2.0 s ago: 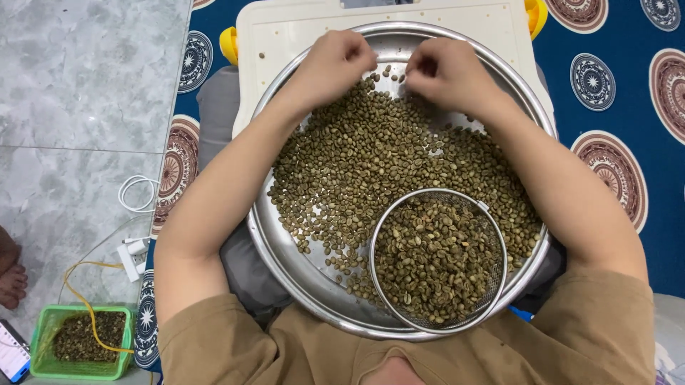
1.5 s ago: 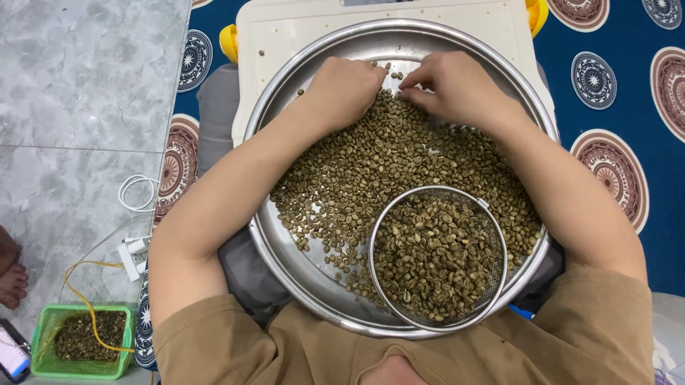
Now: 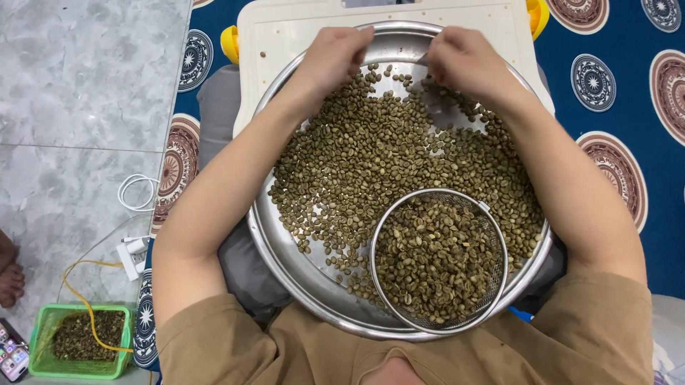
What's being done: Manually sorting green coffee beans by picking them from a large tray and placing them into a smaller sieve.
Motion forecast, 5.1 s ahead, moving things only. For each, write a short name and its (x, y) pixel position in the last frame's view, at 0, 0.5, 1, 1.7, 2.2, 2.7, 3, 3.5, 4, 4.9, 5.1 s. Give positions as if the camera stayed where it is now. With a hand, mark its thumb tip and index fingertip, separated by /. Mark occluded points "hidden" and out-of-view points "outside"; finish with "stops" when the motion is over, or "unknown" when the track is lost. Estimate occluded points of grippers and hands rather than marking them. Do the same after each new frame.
left hand: (370, 32)/(362, 63) (378, 45)/(363, 75) (377, 45)/(362, 73) (359, 75)/(362, 74) (362, 50)/(363, 58) (367, 74)/(372, 75) (365, 61)/(365, 58) (347, 35)/(356, 51) (355, 64)/(361, 63) (350, 70)/(349, 60) (359, 38)/(362, 42)
right hand: (438, 57)/(430, 64) (430, 81)/(423, 78) (414, 104)/(410, 102) (418, 70)/(409, 65) (413, 71)/(404, 64) (415, 65)/(404, 61) (402, 92)/(381, 88) (378, 90)/(376, 89) (398, 71)/(390, 70) (418, 55)/(406, 56) (399, 94)/(396, 91)

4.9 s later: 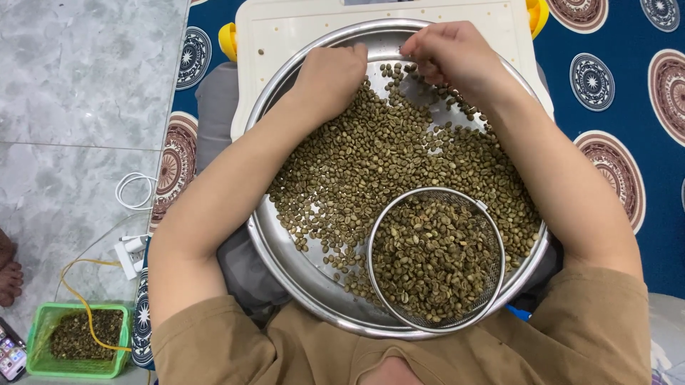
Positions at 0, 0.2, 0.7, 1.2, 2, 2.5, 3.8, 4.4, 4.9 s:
left hand: (351, 69)/(349, 59) (359, 37)/(363, 41) (364, 61)/(371, 74) (366, 77)/(370, 79) (373, 89)/(363, 93) (347, 49)/(355, 51) (371, 86)/(370, 85) (364, 68)/(372, 78) (366, 86)/(362, 88)
right hand: (419, 54)/(406, 55) (400, 93)/(396, 90) (409, 89)/(403, 91) (411, 82)/(408, 82) (422, 62)/(408, 70) (414, 98)/(406, 96) (408, 94)/(401, 92) (398, 103)/(392, 97) (392, 95)/(387, 95)

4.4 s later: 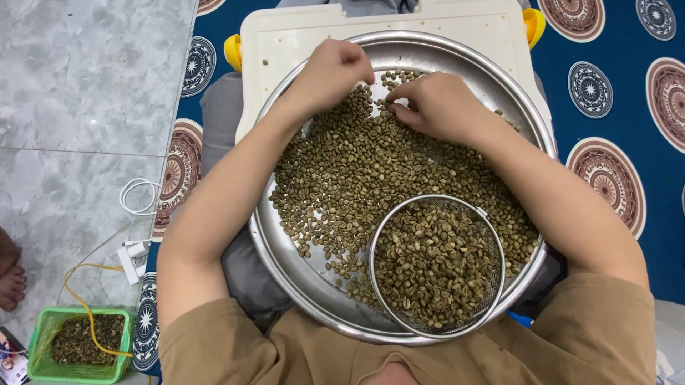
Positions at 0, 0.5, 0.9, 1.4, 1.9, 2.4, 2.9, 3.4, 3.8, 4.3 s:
left hand: (366, 74)/(373, 84) (367, 92)/(363, 94) (360, 99)/(362, 100) (365, 101)/(359, 104) (357, 93)/(364, 94) (368, 94)/(363, 91) (352, 57)/(356, 70) (371, 100)/(375, 99) (371, 87)/(370, 86) (346, 38)/(354, 56)
right hand: (399, 109)/(393, 103) (393, 101)/(388, 101) (408, 81)/(404, 81) (410, 95)/(403, 100) (406, 92)/(398, 86) (405, 84)/(398, 78) (406, 94)/(394, 87) (404, 98)/(403, 97) (421, 69)/(405, 71) (375, 114)/(370, 114)

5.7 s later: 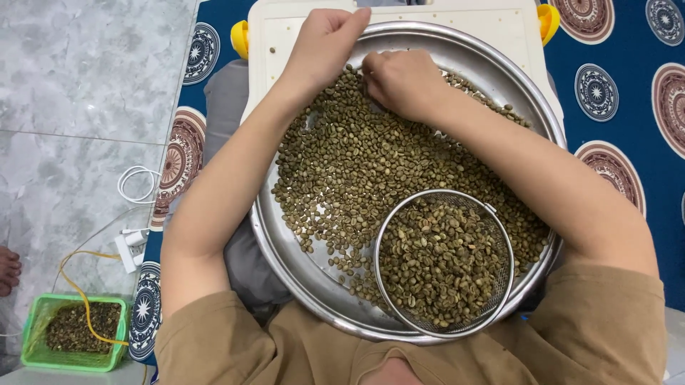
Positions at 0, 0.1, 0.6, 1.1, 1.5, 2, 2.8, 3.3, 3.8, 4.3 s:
left hand: (362, 14)/(354, 53) (369, 30)/(359, 58) (342, 114)/(347, 117) (360, 109)/(361, 111) (393, 92)/(392, 91) (372, 98)/(383, 99) (377, 112)/(373, 109) (362, 99)/(369, 101) (373, 100)/(376, 94) (372, 100)/(384, 101)
right hand: (372, 76)/(375, 70) (379, 75)/(377, 77) (373, 115)/(365, 114) (382, 116)/(378, 111) (409, 106)/(415, 106) (402, 114)/(396, 111) (424, 72)/(414, 87) (402, 103)/(400, 104) (398, 113)/(394, 105) (410, 85)/(409, 85)

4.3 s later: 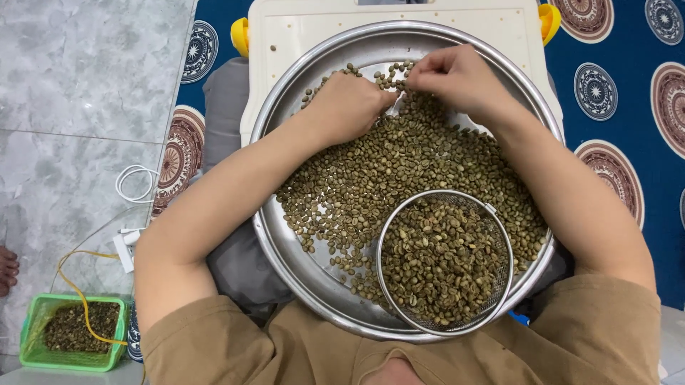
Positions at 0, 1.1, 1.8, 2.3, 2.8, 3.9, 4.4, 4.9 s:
left hand: (372, 100)/(384, 101) (356, 59)/(357, 73) (363, 76)/(367, 82) (363, 84)/(365, 87) (373, 93)/(369, 91) (343, 47)/(351, 58) (342, 82)/(348, 82) (364, 69)/(356, 61)
right hand: (410, 86)/(409, 86) (421, 89)/(413, 83) (437, 60)/(423, 65) (413, 97)/(413, 92) (433, 62)/(417, 68) (377, 96)/(391, 96) (424, 41)/(413, 45) (403, 68)/(390, 63)

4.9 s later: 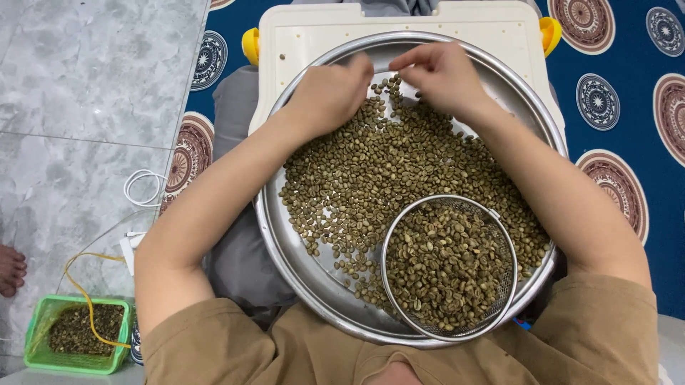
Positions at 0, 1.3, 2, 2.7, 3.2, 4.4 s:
small handful of green coffee beans: hidden (435, 61) (435, 86) hidden hidden hidden
left hand: (367, 76)/(360, 68) (363, 85)/(358, 77) (331, 101)/(333, 115) (338, 114)/(342, 119) (339, 114)/(346, 116) (336, 89)/(329, 113)
right hand: (405, 75)/(393, 70) (432, 47)/(426, 49) (423, 94)/(422, 91) (426, 97)/(421, 94) (394, 146)/(389, 145) (399, 121)/(391, 116)

